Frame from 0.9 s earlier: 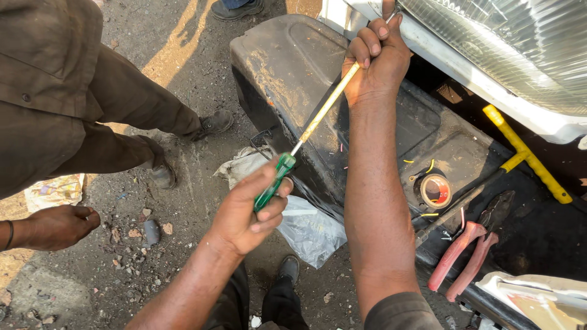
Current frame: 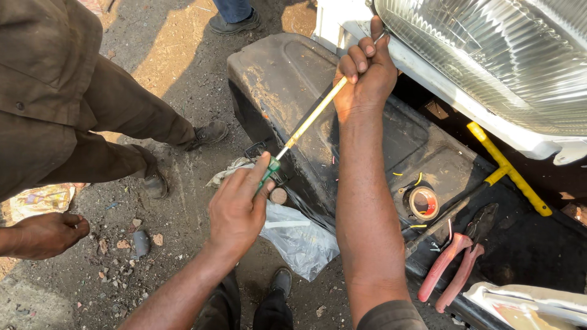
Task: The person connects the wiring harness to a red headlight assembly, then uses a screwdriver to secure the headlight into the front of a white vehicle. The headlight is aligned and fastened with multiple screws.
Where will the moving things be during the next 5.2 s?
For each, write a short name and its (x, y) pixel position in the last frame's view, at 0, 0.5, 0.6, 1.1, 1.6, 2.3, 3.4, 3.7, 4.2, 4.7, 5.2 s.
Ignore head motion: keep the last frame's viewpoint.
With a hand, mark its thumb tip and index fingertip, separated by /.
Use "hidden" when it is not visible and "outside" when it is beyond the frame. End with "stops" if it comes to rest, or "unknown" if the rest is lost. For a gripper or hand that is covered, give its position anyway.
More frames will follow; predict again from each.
long screwdriver with green handle and yellow shaft: (316, 112) (316, 125) (312, 113) (318, 117) (313, 111) (317, 112) (314, 133) (429, 158) (507, 238) (534, 227) (527, 212)
left hand: (269, 187)/(266, 157) (275, 187)/(269, 156) (269, 183)/(268, 154) (272, 188)/(268, 158) (275, 181)/(278, 157) (275, 189)/(276, 161) (279, 193)/(272, 156) (346, 237)/(356, 224) outside outside (559, 155)/(583, 147)
right hand: (388, 39)/(377, 20) (386, 39)/(374, 21) (386, 40)/(371, 24) (388, 36)/(372, 22) (385, 36)/(369, 20) (388, 38)/(370, 22) (398, 48)/(380, 31) (489, 162)/(476, 119) (414, 326)/(459, 329) (456, 314)/(502, 326) (491, 296)/(521, 293)

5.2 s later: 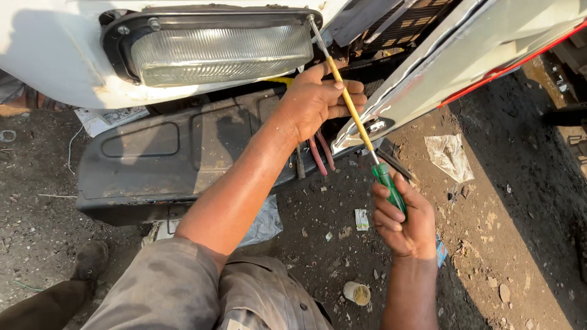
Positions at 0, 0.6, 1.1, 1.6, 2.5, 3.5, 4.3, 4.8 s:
long screwdriver with green handle and yellow shaft: (356, 117) (344, 114) (348, 98) (349, 100) (357, 97) (354, 87) (362, 102) (355, 123)
left hand: (339, 75)/(339, 53) (337, 67)/(345, 63) (335, 46)/(345, 48) (337, 52)/(345, 52) (338, 52)/(348, 48) (345, 51)/(353, 47) (346, 59)/(354, 58) unknown
right hand: (385, 176)/(388, 156) (364, 183)/(362, 160) (389, 166)/(373, 159) (367, 162)/(364, 141) (398, 153)/(381, 144) (400, 153)/(377, 139) (390, 154)/(373, 133) (361, 177)/(361, 161)

